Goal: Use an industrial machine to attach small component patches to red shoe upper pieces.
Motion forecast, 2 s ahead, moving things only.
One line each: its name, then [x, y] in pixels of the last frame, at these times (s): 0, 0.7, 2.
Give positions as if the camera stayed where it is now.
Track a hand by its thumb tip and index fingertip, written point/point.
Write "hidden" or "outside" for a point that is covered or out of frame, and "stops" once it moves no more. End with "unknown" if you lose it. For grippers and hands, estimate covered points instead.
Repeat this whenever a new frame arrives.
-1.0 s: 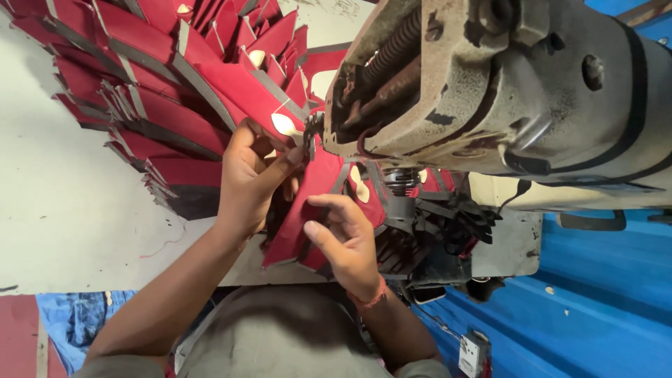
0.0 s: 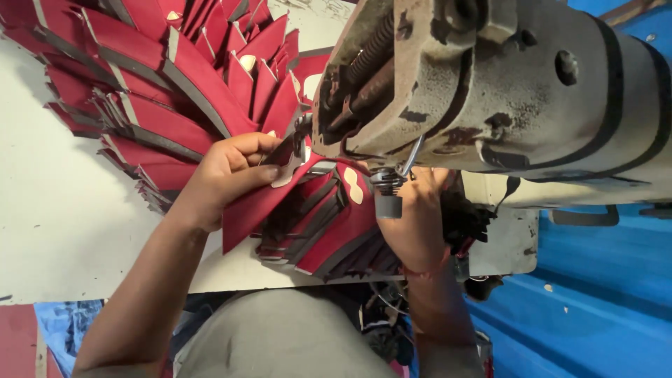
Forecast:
red shoe upper piece with cream patch: [268, 189] [272, 186] [304, 181]
left hand: [274, 169]/[291, 150] [270, 173]/[285, 155] [296, 170]/[294, 153]
right hand: [377, 184]/[377, 175] [375, 182]/[375, 170] [302, 234]/[315, 193]

